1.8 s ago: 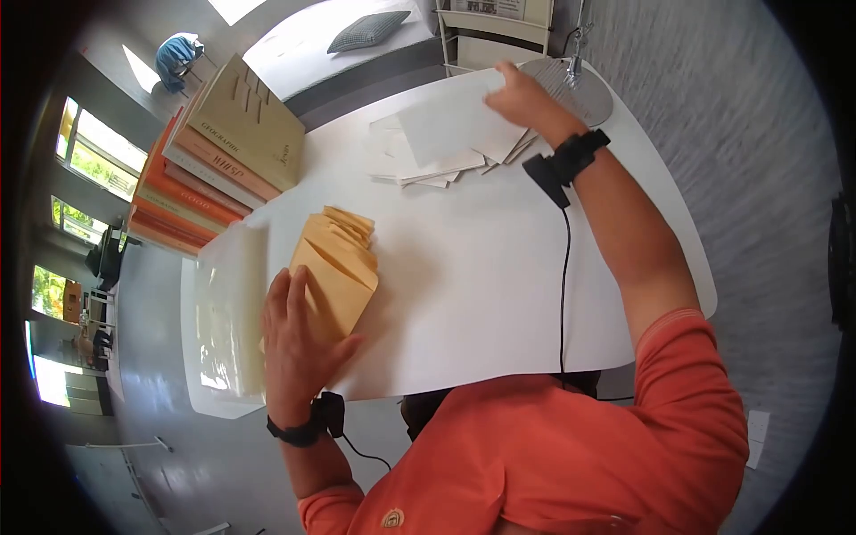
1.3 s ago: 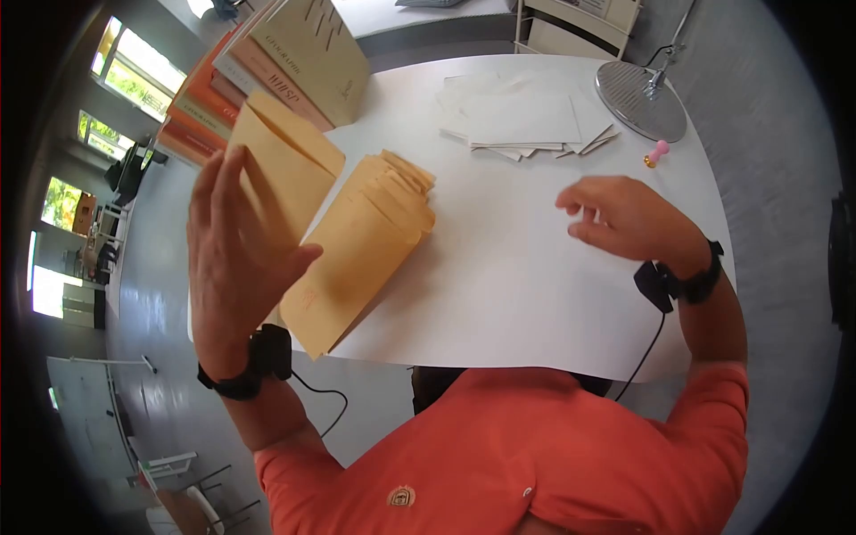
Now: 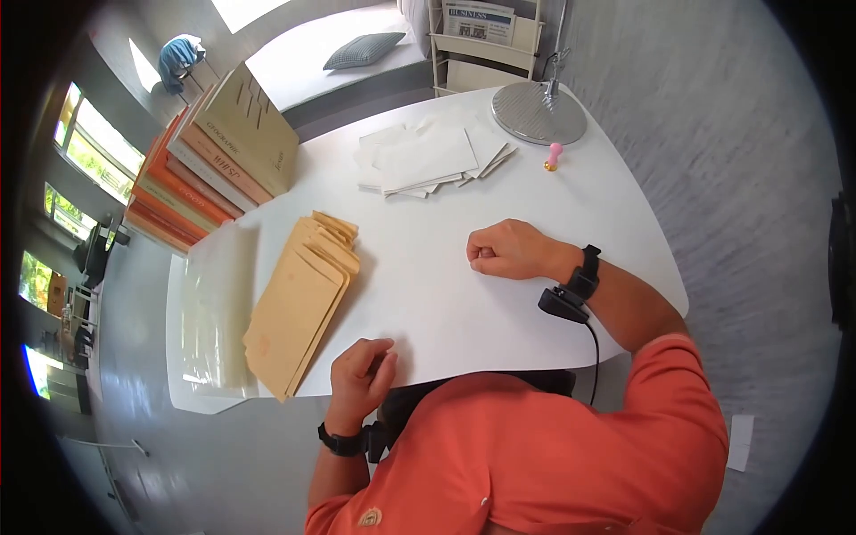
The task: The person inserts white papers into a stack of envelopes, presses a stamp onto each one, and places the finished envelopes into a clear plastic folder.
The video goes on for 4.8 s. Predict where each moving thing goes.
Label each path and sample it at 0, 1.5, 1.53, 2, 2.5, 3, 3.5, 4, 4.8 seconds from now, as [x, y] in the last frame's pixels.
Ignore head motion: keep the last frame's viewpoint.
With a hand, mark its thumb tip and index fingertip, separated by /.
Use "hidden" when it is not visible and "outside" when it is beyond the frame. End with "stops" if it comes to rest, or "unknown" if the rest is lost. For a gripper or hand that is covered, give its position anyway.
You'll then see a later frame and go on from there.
manila envelope: [290, 321] [290, 321] [290, 321] [314, 306] [320, 352] [310, 408] hidden hidden hidden
stack of manila envelopes: [305, 301] [317, 299] [321, 299] [342, 303] [344, 328] [336, 381] [260, 345] [284, 315] [285, 327]
left hand: [392, 355]/[389, 347] [313, 314]/[283, 291] [313, 314]/[284, 291] [336, 313]/[297, 298] [280, 425]/[269, 414] [318, 419]/[326, 396] [255, 404]/[246, 389] [285, 372]/[257, 345] [275, 378]/[252, 355]
right hand: [480, 263]/[481, 261] [475, 286]/[480, 276] [474, 285]/[479, 275] [443, 307]/[446, 288] [347, 266]/[344, 204] [327, 336]/[311, 277] [329, 302]/[296, 244] [343, 288]/[309, 214] [353, 291]/[311, 251]

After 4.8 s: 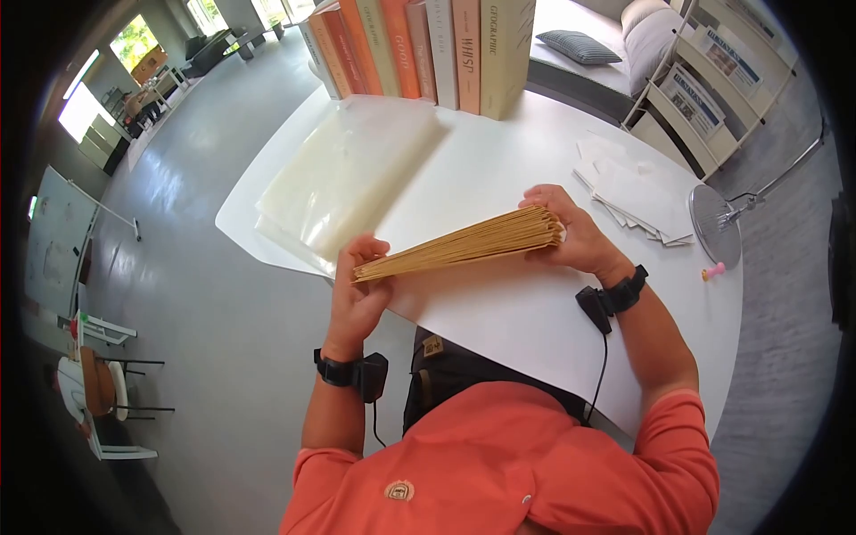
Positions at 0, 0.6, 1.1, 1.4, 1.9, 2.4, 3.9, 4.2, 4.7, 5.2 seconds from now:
manila envelope: hidden hidden hidden hidden [458, 220] [625, 273] [599, 320] [628, 316] stops
stack of manila envelopes: [459, 245] [454, 234] [453, 234] [454, 231] [471, 219] [654, 295] [620, 361] [645, 346] [669, 323] [669, 323]
left hand: [389, 280]/[385, 242] [390, 273]/[355, 217] [387, 272]/[351, 216] [383, 268]/[356, 218] [391, 254]/[389, 219] [571, 268]/[580, 243] [563, 337]/[574, 310] [609, 369]/[632, 337] [597, 358]/[617, 342] [619, 363]/[642, 323]
right hand: [530, 258]/[523, 196] [513, 253]/[511, 195] [520, 256]/[511, 202] [525, 248]/[513, 200] [541, 226]/[536, 196] [688, 314]/[691, 289] [656, 336]/[659, 310] [657, 330]/[656, 305] [658, 339]/[667, 314] [682, 311]/[677, 308]

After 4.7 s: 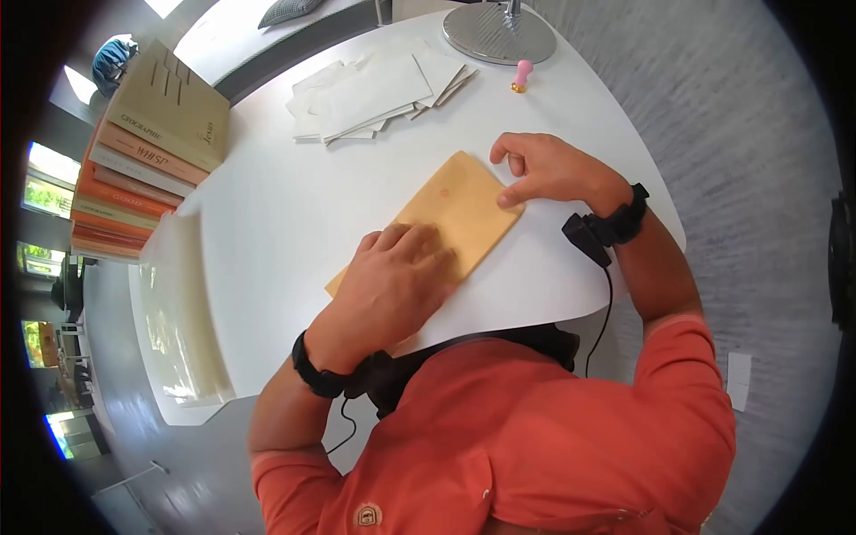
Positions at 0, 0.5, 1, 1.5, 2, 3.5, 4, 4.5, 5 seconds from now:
manila envelope: [452, 214] [452, 214] [452, 214] [452, 214] [445, 189] [353, 213] [333, 209] [355, 196] [369, 194]
folded white paper: [374, 96] [374, 96] [374, 96] [371, 83] [440, 9] [432, 88] [416, 129] [431, 168] [428, 157]
left hand: [443, 291]/[450, 257] [461, 284]/[447, 223] [482, 283]/[434, 213] [484, 277]/[431, 213] [456, 273]/[416, 174] [318, 181]/[302, 141] [290, 177]/[280, 140] [355, 205]/[335, 150] [374, 260]/[361, 149]
right hand: [508, 204]/[504, 166] [511, 152]/[508, 151] [406, 93]/[395, 46] [412, 90]/[406, 55] outside [478, 68]/[485, 43] [464, 90]/[465, 76] [413, 145]/[403, 127] [429, 119]/[410, 121]

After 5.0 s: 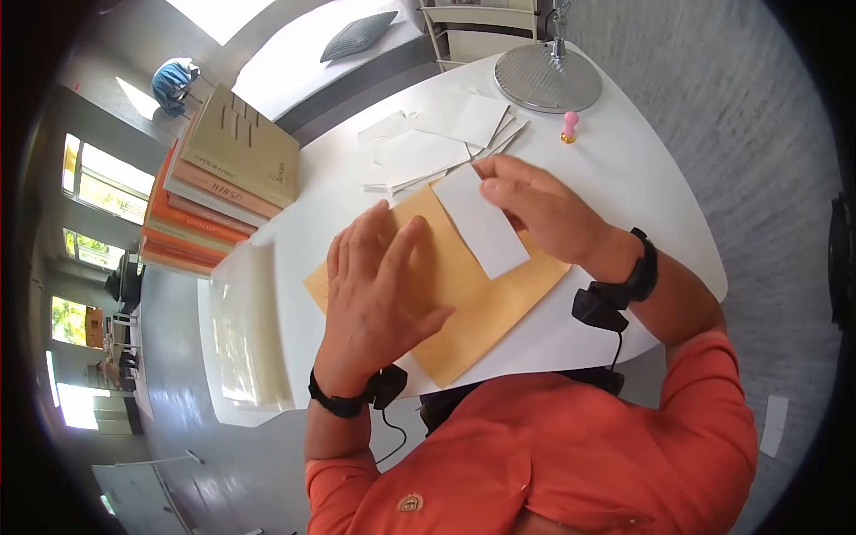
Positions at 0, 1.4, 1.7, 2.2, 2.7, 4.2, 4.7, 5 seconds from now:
manila envelope: [428, 254] [433, 249] [329, 257] [317, 305] stops
folded white paper: [464, 116] [464, 116] [464, 116] [450, 117] [462, 100] [494, 221] [462, 223] hidden
manila envelope: [488, 316] [488, 316] [488, 316] [488, 316] [490, 269] [434, 277] [428, 260] [431, 258]
left hand: [432, 307]/[420, 219] [438, 298]/[421, 214] [351, 292]/[311, 236] [509, 333]/[479, 261] [504, 335]/[476, 262] [429, 333]/[402, 256] [425, 327]/[397, 248] [428, 324]/[404, 247]
right hand: [478, 192]/[463, 189] [470, 215]/[479, 202] [500, 166]/[509, 161] [470, 138]/[489, 99] [482, 107]/[488, 88] [496, 206]/[471, 149] [478, 221]/[460, 182] [475, 221]/[457, 183]

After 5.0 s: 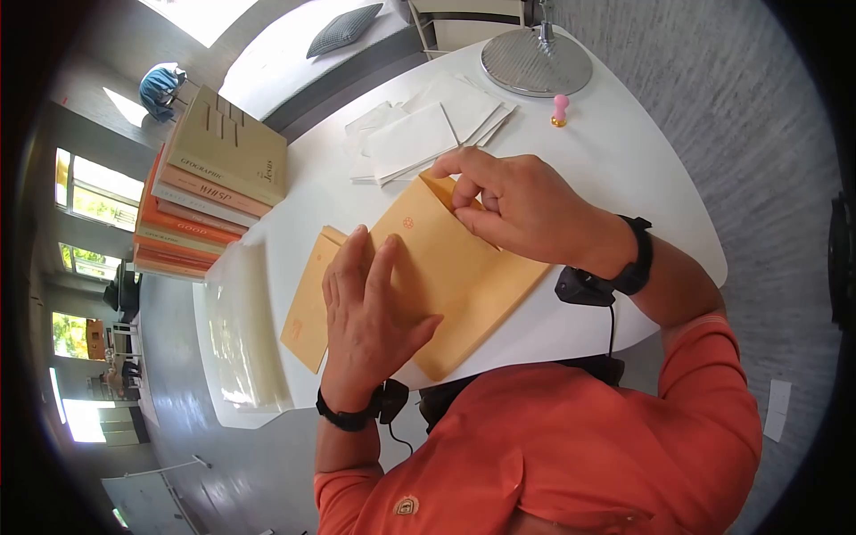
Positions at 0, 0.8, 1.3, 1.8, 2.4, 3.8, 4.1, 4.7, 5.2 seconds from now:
manila envelope: [421, 249] [326, 280] [317, 301] stops
folded white paper: [409, 140] [409, 140] [404, 146] [419, 117] [485, 107] [507, 186] [504, 187] [473, 196] hidden
manila envelope: hidden [430, 289] [430, 289] [456, 273] [419, 241] [439, 258] [440, 265] [436, 260] [430, 251]
left hand: [421, 317]/[392, 239] [353, 327]/[309, 274] [506, 336]/[475, 271] [505, 312]/[462, 261] [430, 306]/[378, 228] [440, 318]/[408, 236] [440, 324]/[410, 242] [442, 316]/[397, 237] [439, 310]/[399, 232]
right hand: [465, 209]/[443, 170] [490, 155]/[479, 124] [448, 151]/[435, 104] [447, 106]/[444, 96] [530, 70]/[520, 48] [512, 141]/[496, 128] [509, 139]/[499, 124] [477, 165]/[471, 145] [460, 209]/[460, 195]

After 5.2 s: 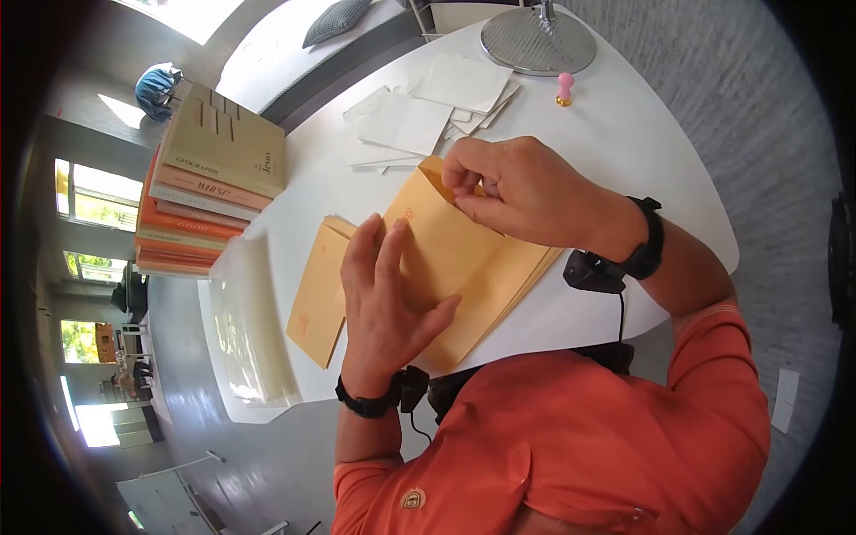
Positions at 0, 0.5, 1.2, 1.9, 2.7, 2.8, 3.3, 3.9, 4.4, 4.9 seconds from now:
manila envelope: [431, 241] [324, 261] [309, 296] [309, 296] [309, 296] [309, 296] [309, 296] [309, 296] hidden hidden
folded white paper: [461, 83] [461, 83] [457, 88] [455, 101] [487, 186] [466, 176] [445, 202] hidden hidden hidden
manila envelope: hidden [468, 267] [468, 267] [408, 242] [426, 250] [412, 248] [417, 243] [417, 241] [322, 275] [319, 298]
left hand: [445, 299]/[400, 220] [349, 307]/[297, 251] [510, 307]/[468, 230] [428, 298]/[368, 218] [436, 310]/[395, 231] [430, 307]/[382, 229] [428, 307]/[386, 224] [422, 304]/[377, 224] [336, 316]/[290, 266] [515, 311]/[478, 236]
right hand: [463, 194]/[462, 179] [508, 110]/[508, 97] [485, 91]/[498, 55] [513, 50]/[502, 25] [480, 156]/[466, 127] [480, 143]/[467, 111] [455, 185]/[449, 168] [448, 182]/[450, 172] [468, 148]/[469, 138] [424, 141]/[437, 93]

